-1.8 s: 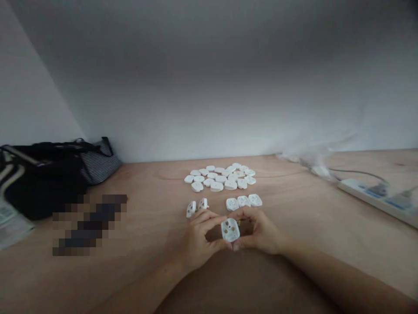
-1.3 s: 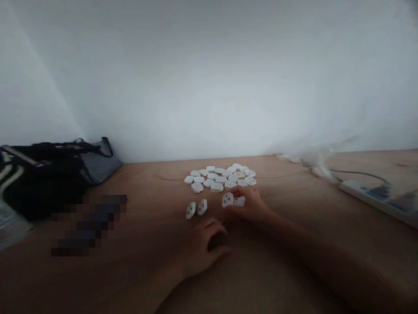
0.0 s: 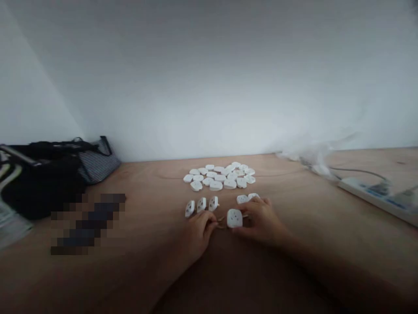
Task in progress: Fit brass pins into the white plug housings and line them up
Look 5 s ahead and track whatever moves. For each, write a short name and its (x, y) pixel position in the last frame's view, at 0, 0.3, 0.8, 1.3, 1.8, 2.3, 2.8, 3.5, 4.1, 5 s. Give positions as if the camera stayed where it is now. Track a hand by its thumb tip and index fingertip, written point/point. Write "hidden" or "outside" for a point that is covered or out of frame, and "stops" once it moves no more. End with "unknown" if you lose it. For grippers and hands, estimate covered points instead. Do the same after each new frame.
white plug housing: (234, 218) (232, 222) (232, 226) (232, 225) (237, 215) (231, 227) (230, 232) (232, 231) (229, 233) (225, 227)
left hand: (215, 222)/(216, 226) (219, 222)/(221, 223) (224, 229)/(227, 228) (226, 232)/(232, 225) (221, 229)/(224, 232) (217, 218)/(222, 217) (225, 227)/(231, 225) (228, 235)/(233, 226) (231, 251)/(232, 221) (224, 239)/(227, 218)
right hand: (236, 232)/(236, 213) (233, 236)/(231, 218) (232, 241)/(230, 220) (233, 237)/(231, 220) (237, 227)/(237, 209) (233, 243)/(229, 220) (231, 250)/(226, 224) (231, 249)/(227, 223) (232, 259)/(229, 222) (245, 211)/(239, 208)

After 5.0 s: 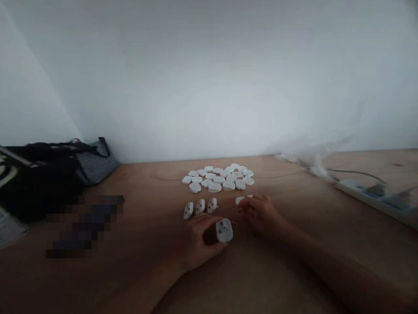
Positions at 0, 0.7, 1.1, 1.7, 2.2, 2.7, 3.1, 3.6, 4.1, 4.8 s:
white plug housing: (224, 230) (223, 227) (223, 228) (227, 230) (225, 202) stops
white plug housing: (240, 201) (240, 201) (240, 201) (240, 201) (240, 201) (241, 203) (237, 217) (232, 231) stops
left hand: (223, 242)/(226, 221) (223, 237)/(224, 219) (225, 237)/(224, 221) (230, 245)/(223, 219) (225, 239)/(229, 222) (220, 232)/(222, 225) (215, 226)/(217, 232) (221, 230)/(227, 232) (225, 234)/(230, 233) (227, 237)/(230, 232)
right hand: (243, 213)/(237, 211) (231, 226)/(230, 226) (229, 228)/(227, 230) (230, 251)/(223, 224) (225, 207)/(222, 196) (243, 211)/(238, 199) (236, 228)/(235, 208) (229, 250)/(228, 226) (229, 247)/(228, 226) (227, 244)/(227, 224)

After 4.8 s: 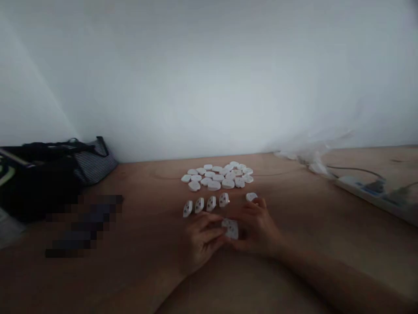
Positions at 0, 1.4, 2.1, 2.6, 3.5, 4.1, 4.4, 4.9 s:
left hand: (226, 235)/(229, 230) (221, 226)/(228, 222) (224, 227)/(226, 218) (230, 255)/(229, 222) (225, 243)/(225, 221) (228, 241)/(225, 220) (229, 242)/(226, 220) (231, 245)/(227, 221)
right hand: (226, 242)/(227, 222) (229, 242)/(227, 220) (225, 251)/(223, 221) (227, 255)/(230, 208) (249, 215)/(247, 218) (232, 226)/(234, 225) (230, 226)/(235, 228) (232, 226)/(235, 230)

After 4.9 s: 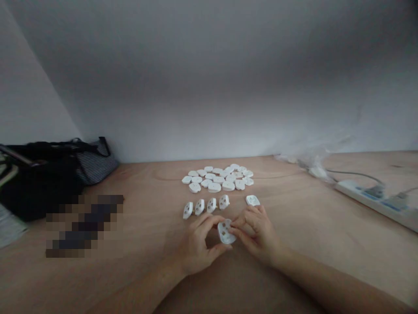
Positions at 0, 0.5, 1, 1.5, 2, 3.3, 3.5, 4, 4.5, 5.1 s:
white plug housing: (227, 231) (229, 232) (241, 198) (236, 202) stops
white plug housing: (253, 201) (253, 201) (253, 201) (253, 201) (253, 213) (230, 237) (246, 215) (246, 213) (244, 216) (236, 223)
brass pin: hidden hidden (242, 236) (242, 236) (242, 236) (242, 236) (242, 236) hidden hidden (219, 228)
left hand: (231, 247)/(227, 223) (233, 247)/(228, 223) (235, 259)/(236, 224) (228, 244)/(234, 223) (222, 226)/(224, 230) (224, 226)/(221, 219) (229, 237)/(235, 229) (237, 256)/(245, 247) (229, 248)/(237, 248) (215, 226)/(219, 230)
right hand: (232, 228)/(235, 232) (234, 255)/(227, 216) (241, 208)/(240, 194) (250, 209)/(246, 193) (255, 222)/(249, 207) (231, 245)/(225, 223) (243, 224)/(245, 204) (243, 221)/(246, 203) (241, 225)/(244, 205) (237, 234)/(235, 210)

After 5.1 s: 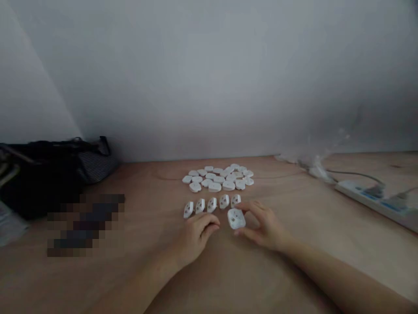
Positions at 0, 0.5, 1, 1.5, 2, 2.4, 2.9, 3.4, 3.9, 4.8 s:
white plug housing: (236, 219) (231, 226) (230, 229) (230, 233) (228, 233) (228, 232) (230, 234) (227, 230) (225, 225) (231, 229)
left hand: (216, 225)/(219, 228) (219, 225)/(224, 222) (222, 228)/(228, 226) (222, 227)/(229, 226) (230, 251)/(231, 223) (228, 246)/(229, 219) (229, 249)/(230, 219) (227, 244)/(227, 217) (227, 238)/(224, 215) (232, 243)/(229, 218)
right hand: (237, 232)/(235, 209) (233, 241)/(227, 217) (231, 245)/(226, 217) (230, 250)/(225, 221) (230, 258)/(232, 223) (237, 218)/(238, 218) (242, 227)/(238, 229) (238, 222)/(234, 222) (236, 227)/(229, 226) (234, 233)/(229, 220)

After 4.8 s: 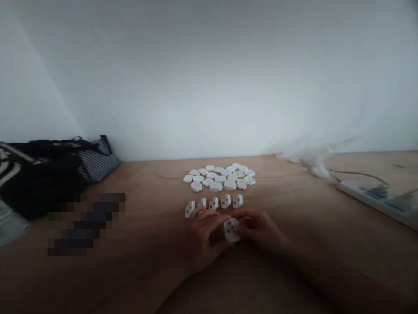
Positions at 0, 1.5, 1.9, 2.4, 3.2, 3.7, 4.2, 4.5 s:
white plug housing: (232, 229) (247, 198) stops
white plug housing: (189, 208) (189, 208) (189, 208) (189, 208) (189, 208) (190, 212) (226, 226) (228, 223)
left hand: (234, 244)/(231, 219) (212, 255)/(220, 228) (209, 249)/(215, 235) (142, 196)/(132, 192) (186, 205)/(181, 189) (192, 216)/(192, 198) (227, 233)/(228, 216) (230, 234)/(227, 211)
right hand: (235, 234)/(230, 221) (243, 239)/(233, 216) (239, 251)/(224, 224) (240, 249)/(225, 221) (239, 250)/(225, 221) (239, 248)/(227, 221) (239, 247)/(231, 215) (239, 245)/(228, 209)

